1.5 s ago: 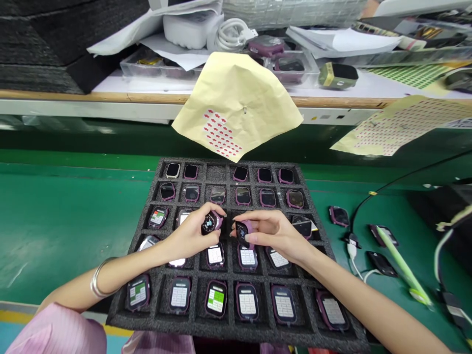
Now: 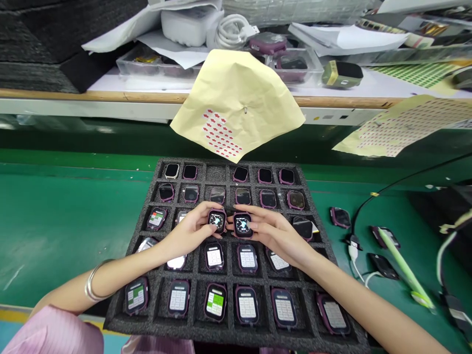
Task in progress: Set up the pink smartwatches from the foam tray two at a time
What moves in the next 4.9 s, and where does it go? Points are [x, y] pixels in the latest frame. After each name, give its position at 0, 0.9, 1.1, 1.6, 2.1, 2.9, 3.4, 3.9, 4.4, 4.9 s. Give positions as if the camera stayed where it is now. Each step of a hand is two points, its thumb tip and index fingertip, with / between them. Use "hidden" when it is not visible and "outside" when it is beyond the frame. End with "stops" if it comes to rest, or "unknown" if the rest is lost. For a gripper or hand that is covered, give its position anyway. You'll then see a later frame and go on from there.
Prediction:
pink smartwatch: [217, 221] [218, 223] [217, 222] [217, 223] [217, 224] [218, 224] [218, 227] [216, 228] [216, 228] [218, 232]
pink smartwatch: [304, 229] [304, 229] [304, 229] [304, 229] [308, 226] [270, 229] [254, 233] [261, 235] [258, 243] [259, 244]
left hand: [217, 227]/[224, 209] [222, 225]/[225, 211] [223, 221]/[225, 210] [224, 231]/[224, 211] [225, 232]/[225, 212] [229, 233]/[232, 211] [228, 235]/[232, 215] [226, 234]/[233, 217] [225, 235]/[232, 219] [227, 237]/[234, 223]
right hand: [247, 223]/[236, 205] [245, 232]/[236, 205] [244, 238]/[234, 204] [288, 213]/[287, 214] [297, 220]/[301, 218] [267, 216]/[251, 203] [257, 228]/[242, 211] [263, 234]/[248, 215] [259, 242]/[241, 223] [258, 243]/[242, 223]

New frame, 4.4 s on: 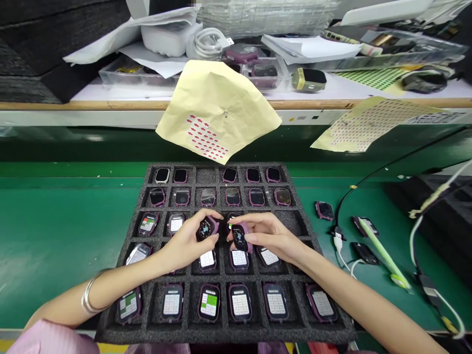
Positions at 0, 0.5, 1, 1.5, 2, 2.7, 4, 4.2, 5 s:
right hand: [246, 238]/[230, 221] [245, 238]/[231, 221] [247, 237]/[233, 221] [244, 233]/[229, 216] [247, 225]/[232, 208] [245, 235]/[232, 206] [252, 256]/[239, 226] stops

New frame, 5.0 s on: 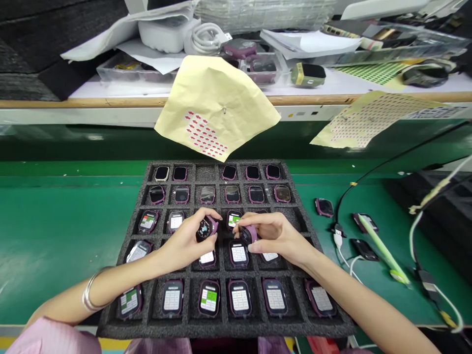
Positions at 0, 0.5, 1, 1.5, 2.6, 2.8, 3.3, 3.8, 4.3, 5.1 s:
pink smartwatch: [206, 228] [203, 227] [212, 222] [215, 226] [216, 230] [215, 230] [214, 227] [214, 229] [213, 226] [206, 229]
pink smartwatch: [248, 235] [253, 239] [242, 226] [245, 225] [246, 230] [255, 225] [291, 220] stops
pink smartwatch: hidden hidden hidden hidden hidden hidden [263, 221] [260, 221] [245, 213] [249, 226]
left hand: [216, 234]/[222, 220] [213, 231]/[218, 214] [217, 230]/[221, 208] [216, 236]/[225, 212] [222, 228]/[225, 218] [221, 227]/[225, 217] [224, 240]/[223, 213] [224, 240]/[225, 215] [223, 235]/[223, 210] [215, 236]/[220, 220]
right hand: [250, 250]/[239, 225] [258, 255]/[244, 226] [248, 221]/[233, 206] [246, 227]/[236, 204] [248, 224]/[236, 206] [256, 239]/[245, 201] [289, 227]/[283, 203] [251, 222]/[248, 214] [252, 209]/[236, 194] [252, 228]/[235, 211]

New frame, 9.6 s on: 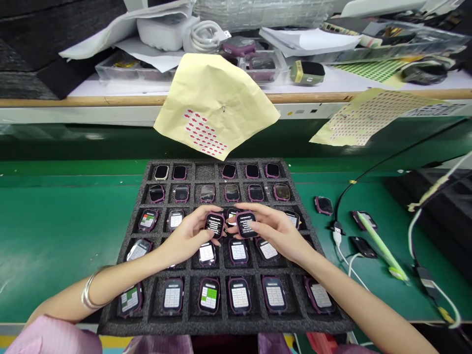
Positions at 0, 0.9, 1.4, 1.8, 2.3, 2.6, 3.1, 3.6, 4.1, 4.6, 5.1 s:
pink smartwatch: [214, 224] [212, 225] [211, 224] [203, 220] [200, 249] stops
pink smartwatch: [246, 224] [246, 224] [261, 214] [270, 254] stops
pink smartwatch: [156, 194] [156, 194] [156, 194] [156, 194] [156, 194] [156, 194] [151, 211] [188, 199] [195, 205] [198, 215] [198, 219]
pink smartwatch: [282, 192] [282, 192] [282, 192] [282, 192] [282, 192] [282, 192] [289, 213] [238, 211] [233, 214] [235, 221] [236, 218]
black foam tray: [221, 236] [221, 236] [221, 236] [221, 236] [220, 243] [219, 267] stops
left hand: [216, 232]/[224, 211] [221, 223]/[223, 211] [222, 231]/[222, 208] [211, 234]/[212, 212] [156, 186]/[149, 175] [154, 202]/[152, 198] [164, 210]/[156, 204] [196, 183]/[204, 186] [210, 210]/[212, 194] [210, 221]/[214, 199] [209, 223]/[216, 204]
right hand: [247, 222]/[236, 205] [257, 210]/[239, 201] [258, 223]/[252, 203] [276, 206]/[270, 193] [287, 196]/[286, 192] [290, 219]/[293, 211] [292, 214]/[294, 201] [243, 197]/[228, 190] [240, 215]/[228, 198] [243, 216]/[226, 204] [240, 219]/[230, 201]

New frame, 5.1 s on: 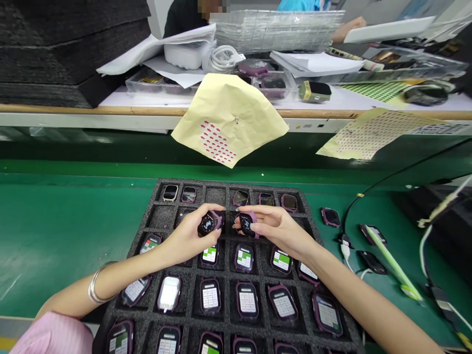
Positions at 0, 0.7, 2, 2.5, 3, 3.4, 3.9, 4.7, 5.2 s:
pink smartwatch: [209, 223] [208, 226] [214, 221] [218, 227] [212, 229] [212, 234] [211, 230] [210, 227] [209, 225]
pink smartwatch: [248, 224] [252, 228] [249, 228] [249, 232] [243, 236] [249, 244] [252, 242] [254, 243] [256, 238]
left hand: [218, 229]/[224, 210] [218, 231]/[225, 215] [218, 228]/[220, 209] [218, 234]/[224, 215] [222, 239]/[223, 219] [219, 244]/[226, 226] [218, 238]/[225, 220] [217, 235]/[223, 218] [215, 233]/[221, 215]
right hand: [249, 225]/[239, 208] [253, 232]/[242, 213] [254, 222]/[239, 209] [249, 230]/[238, 212] [249, 234]/[234, 214] [252, 251]/[241, 230] [254, 249]/[244, 227] [254, 247]/[244, 226] [259, 242]/[249, 222]

